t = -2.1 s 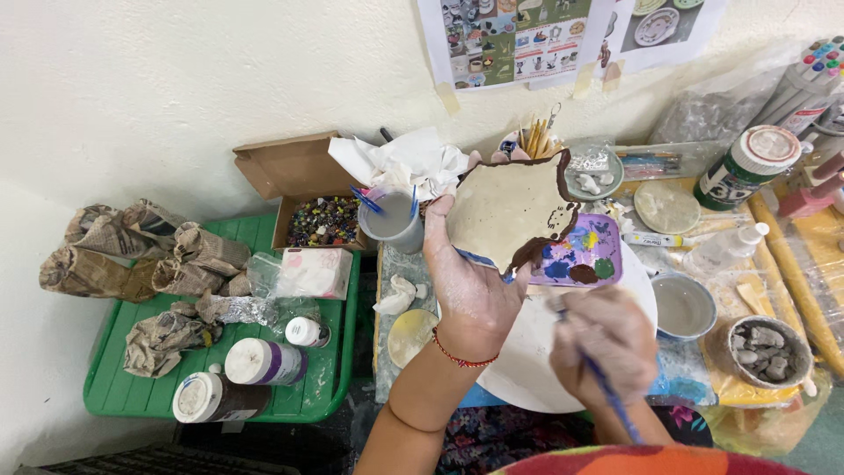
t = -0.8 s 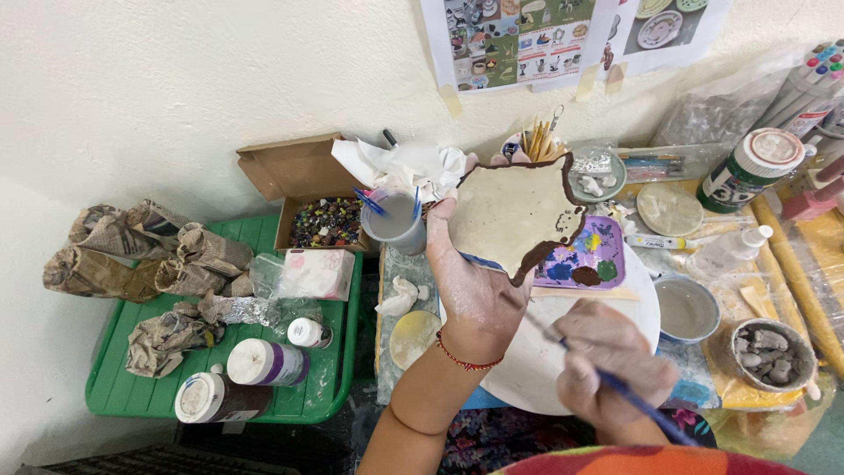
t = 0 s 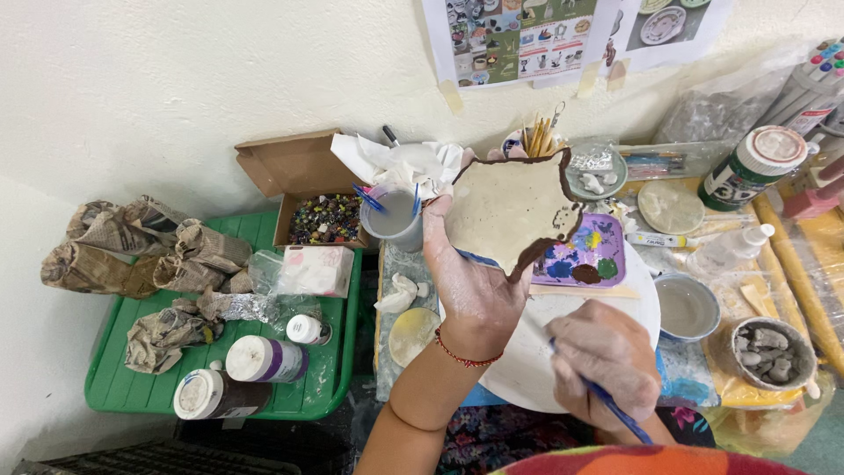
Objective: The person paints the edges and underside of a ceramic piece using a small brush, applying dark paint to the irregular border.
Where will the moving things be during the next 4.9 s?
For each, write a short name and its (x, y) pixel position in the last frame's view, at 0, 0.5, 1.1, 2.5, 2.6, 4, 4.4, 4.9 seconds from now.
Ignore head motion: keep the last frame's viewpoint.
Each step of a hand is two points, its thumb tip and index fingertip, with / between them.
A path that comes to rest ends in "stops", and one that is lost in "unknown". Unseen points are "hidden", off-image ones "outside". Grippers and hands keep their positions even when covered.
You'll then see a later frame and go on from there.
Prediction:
animal-shaped ceramic dish with brown rim: (508, 211) (506, 212) (506, 212) (525, 214) (525, 214) (514, 215) (502, 226) (574, 235)
blue-handled paintbrush: (596, 389) (647, 371) (640, 367) (675, 271) (668, 269) (633, 317) (626, 327) (712, 343)
left hand: (443, 193)/(483, 157) (438, 193)/(473, 151) (441, 192)/(477, 153) (464, 189)/(483, 163) (464, 190)/(483, 163) (420, 227)/(461, 153) (402, 269)/(425, 170) (488, 253)/(518, 191)
right hand: (556, 352)/(561, 344) (601, 333)/(633, 327) (588, 326)/(597, 318) (615, 271)/(631, 274) (617, 271)/(637, 273) (547, 295)/(629, 289) (557, 297)/(614, 300) (651, 291)/(689, 319)

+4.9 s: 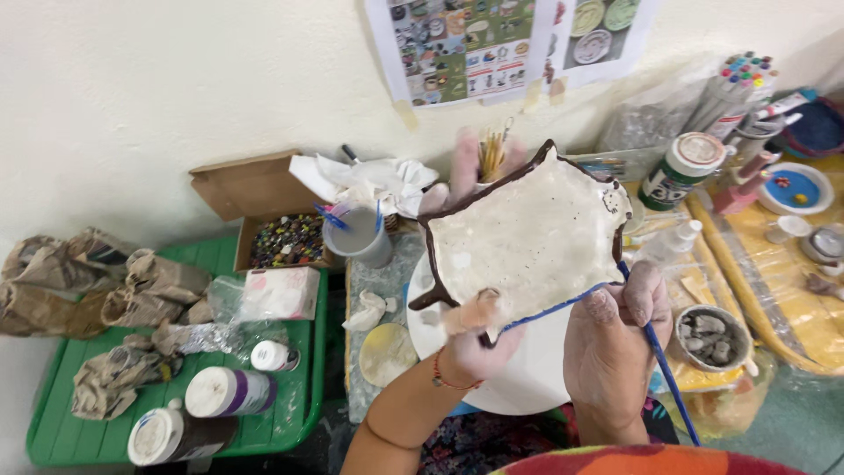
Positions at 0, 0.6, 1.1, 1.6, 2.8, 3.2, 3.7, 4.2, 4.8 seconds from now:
animal-shaped ceramic dish with brown rim: (525, 245) (469, 259) (469, 279) hidden (471, 284) stops
blue-handled paintbrush: (651, 336) (688, 343) (626, 366) (623, 367) (620, 371) (618, 376) (620, 375) (619, 370) (618, 378)
left hand: (446, 267)/(471, 207) (491, 308)/(462, 213) (504, 314)/(537, 247) unknown
right hand: (596, 293)/(631, 316) (756, 395)/(658, 324) (643, 375)/(661, 348) (637, 377)/(654, 344) (643, 391)/(656, 354) (637, 391)/(654, 351) (644, 391)/(658, 353) (636, 382)/(658, 346) (640, 394)/(643, 351)

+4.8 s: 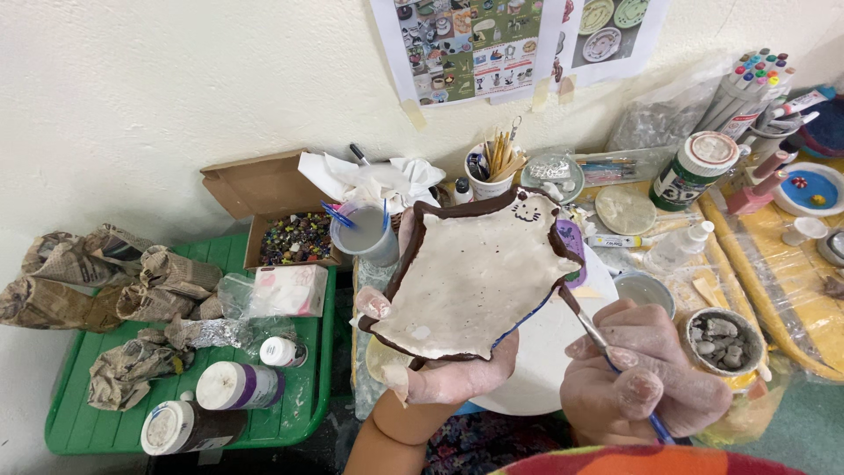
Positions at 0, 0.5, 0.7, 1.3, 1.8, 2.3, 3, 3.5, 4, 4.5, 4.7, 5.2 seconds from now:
animal-shaped ceramic dish with brown rim: (475, 277) (473, 276) (472, 277) (481, 242) (479, 245) (475, 259) (475, 262) (474, 259) (472, 258) stops
blue-handled paintbrush: (622, 377) (610, 383) (609, 376) (587, 375) (598, 384) (586, 389) (594, 390) (598, 384) (569, 399) (581, 387) (591, 392) (565, 402)
left hand: (511, 315)/(539, 244) (508, 315)/(536, 247) (505, 320)/(534, 248) (381, 271)/(435, 198) (368, 304)/(423, 193) (450, 271)/(500, 202) (501, 312)/(538, 254) (505, 304)/(529, 249) (515, 323)/(555, 279) (500, 293)/(537, 227) (505, 303)/(547, 235) (451, 250)/(505, 211)
right hand: (644, 394)/(649, 350) (637, 389)/(620, 352) (631, 389)/(635, 349) (594, 381)/(585, 353) (627, 404)/(628, 363) (609, 408)/(607, 372) (626, 410)/(610, 373) (629, 412)/(625, 370) (613, 436)/(591, 388) (604, 407)/(595, 370) (637, 426)/(619, 383) (607, 436)/(583, 391)

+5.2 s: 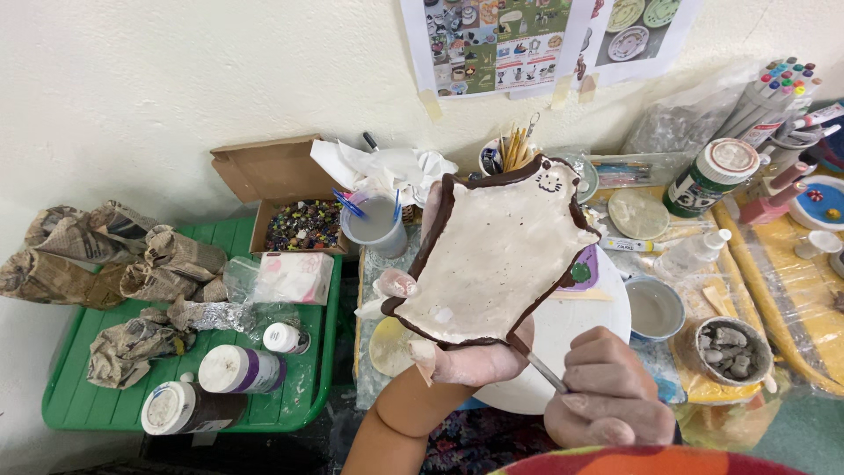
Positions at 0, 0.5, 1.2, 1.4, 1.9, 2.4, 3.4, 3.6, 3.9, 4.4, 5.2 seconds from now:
animal-shaped ceramic dish with brown rim: (494, 256) (500, 238) (510, 220) (533, 212) (550, 217) (544, 215) (541, 215) (543, 216) (546, 215) (539, 209) (545, 213)
blue-handled paintbrush: (583, 405) (612, 396) (620, 392) (618, 377) (629, 369) (635, 369) (575, 371) (627, 365) (624, 361) (638, 367) (667, 361)
left hand: (477, 244)/(537, 207) (383, 308)/(440, 177) (399, 259)/(454, 172) (427, 228)/(492, 179) (448, 211)/(520, 182) (445, 216)/(520, 182) (445, 206)/(514, 181) (448, 206)/(541, 179) (448, 201)/(536, 176) (443, 205)/(519, 178) (448, 210)/(516, 180)
right hand: (628, 442)/(601, 395) (663, 420)/(632, 382) (673, 408)/(643, 379) (622, 394)/(641, 362) (606, 346)/(624, 332) (627, 343)/(617, 332) (566, 351)/(569, 352) (609, 342)/(601, 328) (619, 351)/(629, 329) (578, 332)/(610, 331) (594, 318)/(621, 312)

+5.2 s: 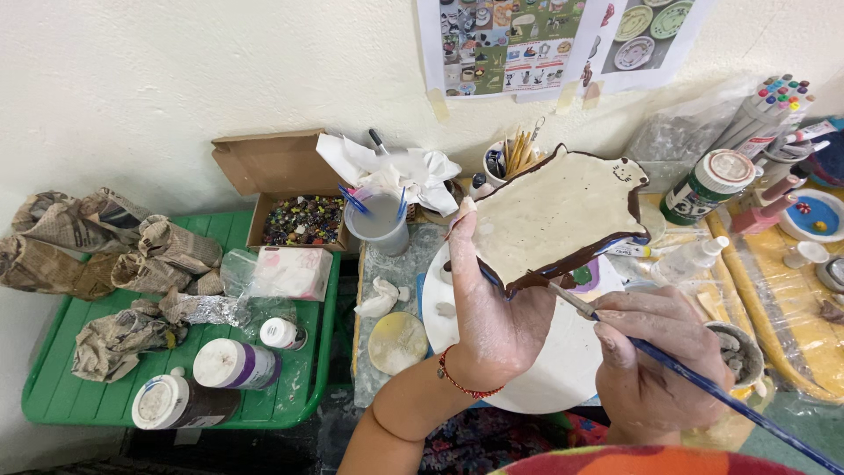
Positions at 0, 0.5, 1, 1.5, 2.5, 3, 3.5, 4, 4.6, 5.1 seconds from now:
blue-handled paintbrush: (673, 364) (663, 381) (689, 359) (702, 357) (735, 344) (630, 368) (691, 300) (639, 281) (678, 289) (651, 375)
left hand: (458, 210)/(525, 182) (456, 213)/(534, 190) (462, 217)/(535, 186) (457, 222)/(526, 184) (464, 216)/(543, 185) (458, 205)/(549, 178) (468, 196)/(515, 173) (476, 200)/(522, 182) (477, 199)/(519, 181) (478, 217)/(548, 191)
right hand: (601, 321)/(627, 316) (641, 376)/(634, 344) (646, 344)/(670, 321) (672, 344)/(695, 321) (754, 340)/(750, 323) (637, 366)/(664, 358) (664, 289)/(653, 294) (597, 273)/(611, 280) (626, 274)/(630, 279) (649, 371)/(687, 372)

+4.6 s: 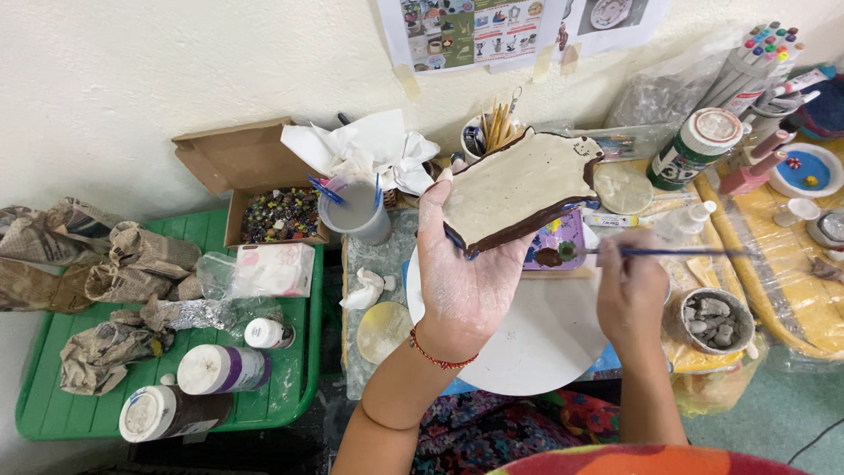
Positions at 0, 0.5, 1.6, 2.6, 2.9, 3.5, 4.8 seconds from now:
animal-shaped ceramic dish with brown rim: (520, 186) (519, 202) (513, 199) (511, 196) (508, 197) (506, 198) (496, 195)
blue-handled paintbrush: (659, 252) (629, 346) (573, 352) (611, 347) (604, 356) (612, 333) (619, 330)
left hand: (438, 179)/(482, 155) (440, 199)/(510, 164) (427, 195)/(502, 165) (425, 190)/(500, 153) (422, 197)/(494, 157) (424, 197)/(498, 154) (406, 205)/(475, 161)
right hand: (607, 241)/(612, 246) (625, 343)/(665, 340) (561, 337)/(599, 333) (591, 322)/(607, 309) (584, 321)/(618, 311) (602, 310)/(640, 317) (589, 311)/(628, 304)

